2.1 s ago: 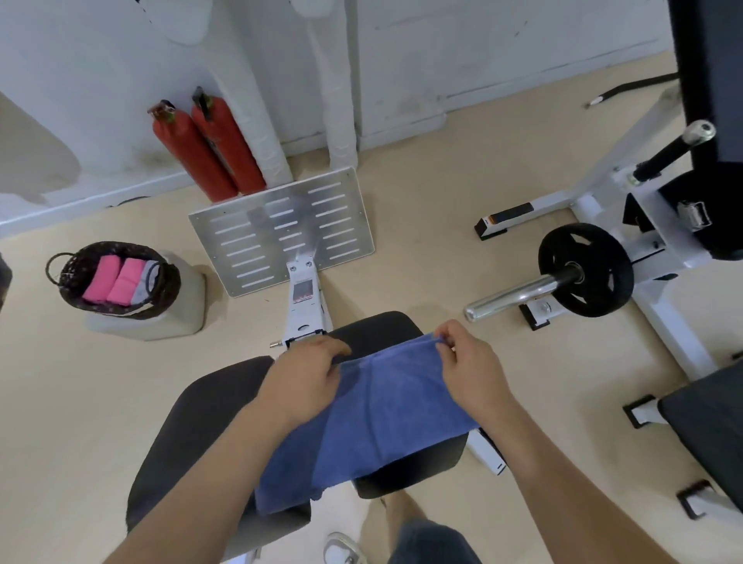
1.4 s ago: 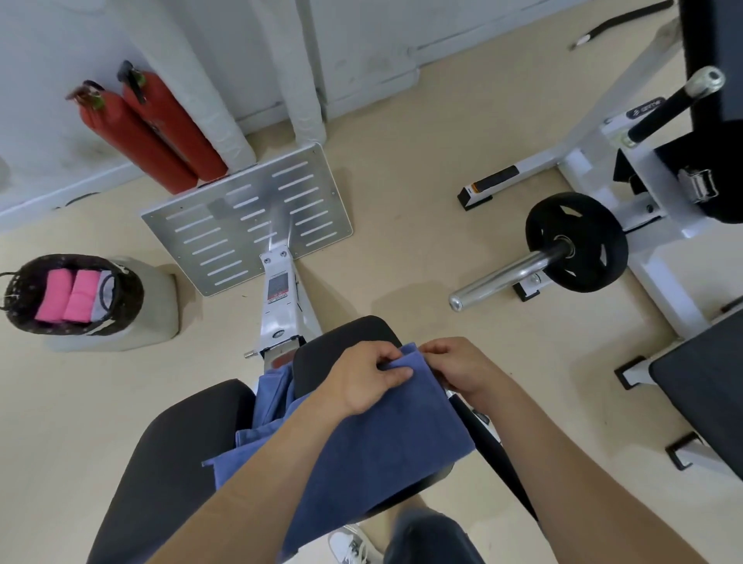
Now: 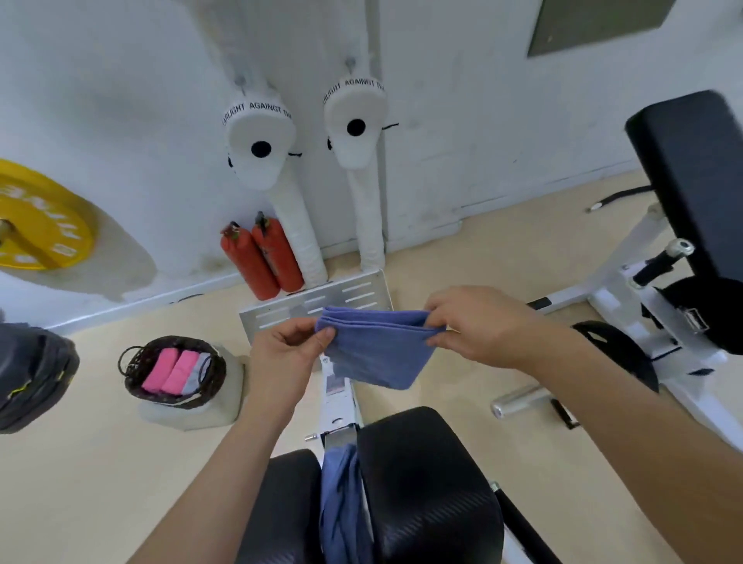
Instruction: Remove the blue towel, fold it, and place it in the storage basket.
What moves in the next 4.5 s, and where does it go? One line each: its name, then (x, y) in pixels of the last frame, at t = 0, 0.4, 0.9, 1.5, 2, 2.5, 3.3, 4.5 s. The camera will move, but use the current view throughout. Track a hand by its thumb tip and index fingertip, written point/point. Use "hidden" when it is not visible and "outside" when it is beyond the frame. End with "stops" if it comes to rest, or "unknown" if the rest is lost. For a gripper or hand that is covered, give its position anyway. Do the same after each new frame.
blue towel: (377, 345) (377, 375) (419, 483) (429, 510) (423, 508) (415, 505) (406, 503) (422, 508)
left hand: (330, 330)/(333, 323) (345, 414)/(360, 392) outside outside (362, 433)/(359, 426) (349, 432)/(355, 419) (371, 452)/(355, 421) outside/(466, 563)
right hand: (422, 329)/(426, 332) (447, 395)/(452, 392) (490, 528)/(492, 535) outside (413, 445)/(412, 412) (397, 477)/(404, 418) (406, 477)/(401, 438) (499, 563)/(499, 548)

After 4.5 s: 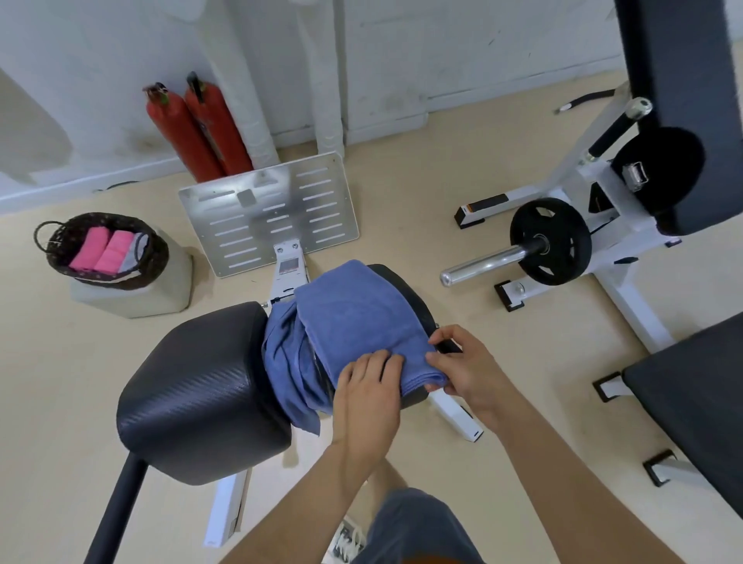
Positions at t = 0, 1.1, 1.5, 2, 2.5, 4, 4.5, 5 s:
blue towel: (362, 323) (372, 332) (372, 330) (373, 334) (373, 335) (368, 278) (364, 286) (366, 284)
left hand: (394, 399)/(401, 367) (342, 297)/(339, 306) (332, 288)/(332, 294) (334, 295)/(330, 302) (330, 312)/(321, 305) (381, 302)/(380, 289) (376, 340)/(378, 315) (360, 331)/(359, 317)
right hand: (429, 358)/(431, 347) (390, 285)/(387, 284) (386, 270)/(387, 268) (379, 280)/(376, 274) (386, 290)/(379, 289) (414, 284)/(404, 279) (406, 328)/(411, 320) (398, 315)/(394, 303)

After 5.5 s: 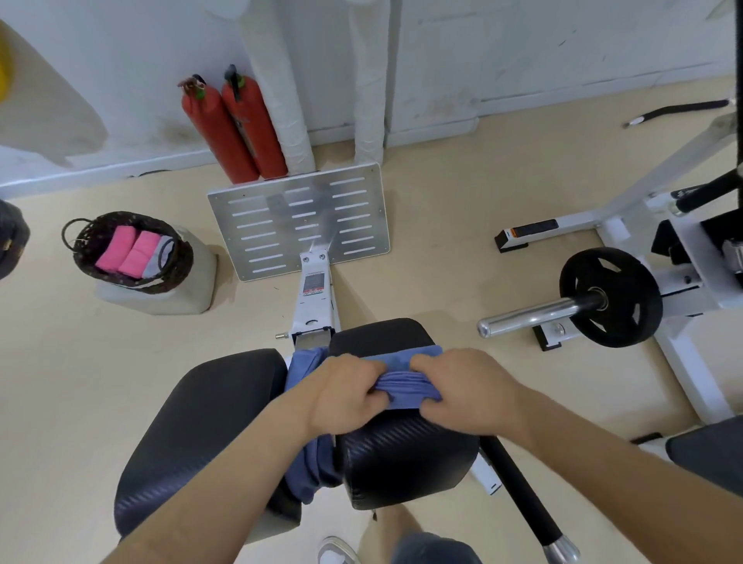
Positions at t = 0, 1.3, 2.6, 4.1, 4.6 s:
blue towel: (401, 379) (404, 376) outside outside outside
left hand: (386, 387)/(373, 390) (366, 378)/(372, 360) outside outside outside
right hand: (422, 391)/(423, 381) (428, 359)/(438, 356) outside outside outside

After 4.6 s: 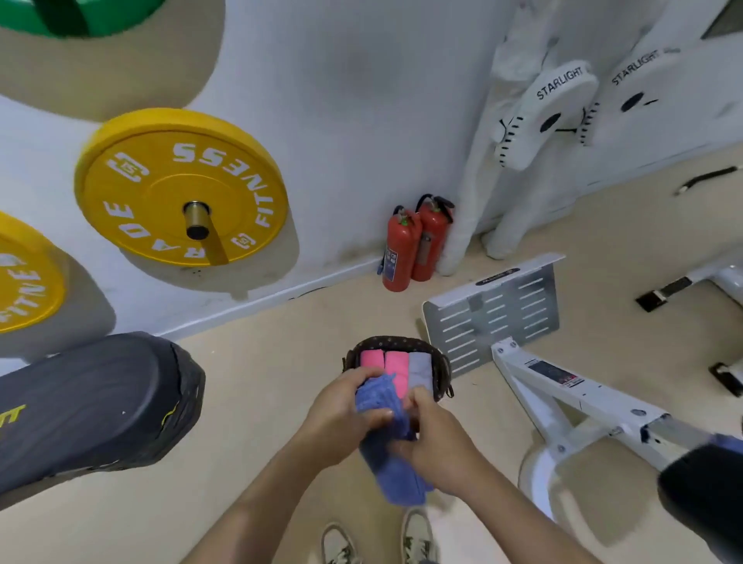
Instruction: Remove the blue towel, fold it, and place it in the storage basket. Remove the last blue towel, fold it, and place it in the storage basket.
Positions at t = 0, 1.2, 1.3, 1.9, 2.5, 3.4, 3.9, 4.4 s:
blue towel: (389, 440) (387, 368) (389, 369) (385, 359) (379, 369) stops
blue towel: (728, 443) (728, 443) (728, 443) (728, 443) (728, 443) (728, 443) (728, 443) outside
left hand: (390, 417)/(386, 377) (385, 381)/(387, 358) (384, 388)/(386, 356) (383, 384)/(385, 365) (415, 342)/(421, 340) outside outside outside
right hand: (393, 443)/(403, 417) (389, 371)/(388, 365) (391, 370)/(389, 362) (389, 380)/(384, 365) (436, 360)/(427, 346) outside outside outside

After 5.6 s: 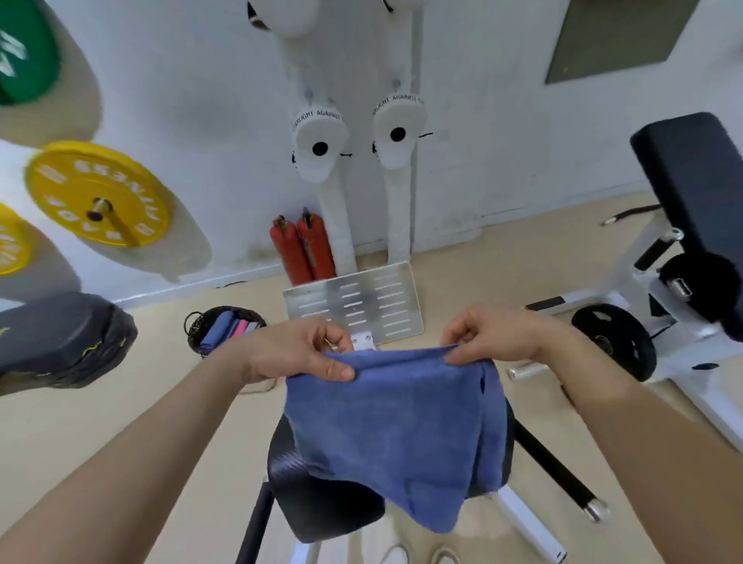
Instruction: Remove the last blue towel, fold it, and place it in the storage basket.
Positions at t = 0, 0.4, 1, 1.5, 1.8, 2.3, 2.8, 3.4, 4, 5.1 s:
blue towel: (401, 424) (355, 312) (391, 414) (408, 423) (420, 414) (405, 428) (400, 423) (387, 433) (362, 441) (367, 444)
left hand: (358, 378)/(348, 371) (264, 276)/(267, 281) (288, 479)/(301, 465) outside/(303, 546) (261, 485)/(266, 473) (229, 508)/(227, 507) (216, 491)/(212, 485) (348, 458)/(353, 444) (465, 395)/(464, 399) (539, 429)/(522, 415)
right hand: (446, 363)/(444, 366) (467, 248)/(453, 243) (473, 412)/(472, 414) (329, 419)/(320, 409) (268, 433)/(280, 421) (276, 441)/(284, 428) (352, 466)/(332, 452) (442, 420)/(444, 401) (496, 384)/(486, 388) (525, 405)/(530, 405)

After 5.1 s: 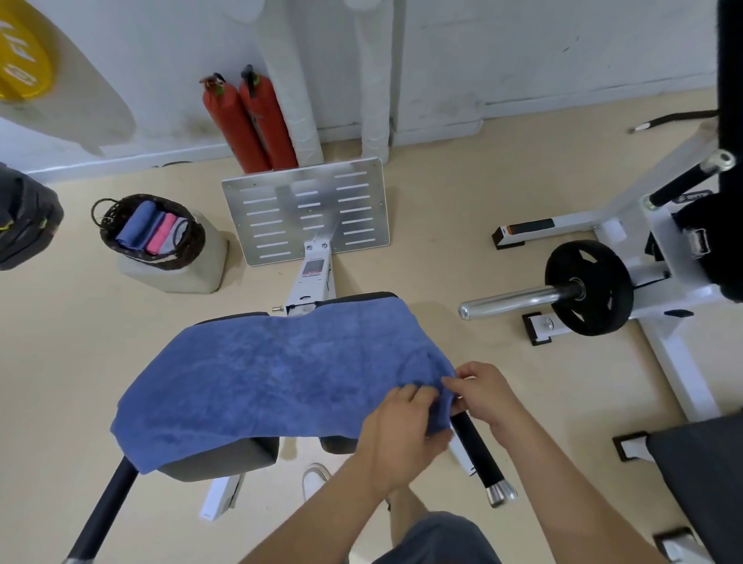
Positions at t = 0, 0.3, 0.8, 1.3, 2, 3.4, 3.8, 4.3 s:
blue towel: (284, 378) (288, 375) (295, 369) (295, 363) (160, 415) (196, 406) (190, 408) (121, 410)
left hand: (450, 423)/(437, 398) (435, 378)/(440, 386) (432, 386)/(440, 391) (393, 399)/(403, 396) (104, 455)/(110, 455) (170, 361)/(152, 366) (165, 367)/(150, 372) (97, 354)/(89, 353)
right hand: (447, 383)/(452, 386) (447, 366)/(441, 367) (447, 315)/(436, 308) (434, 262)/(419, 257) (150, 324)/(149, 279) (172, 345)/(167, 351) (169, 348)/(163, 354) (118, 356)/(97, 357)

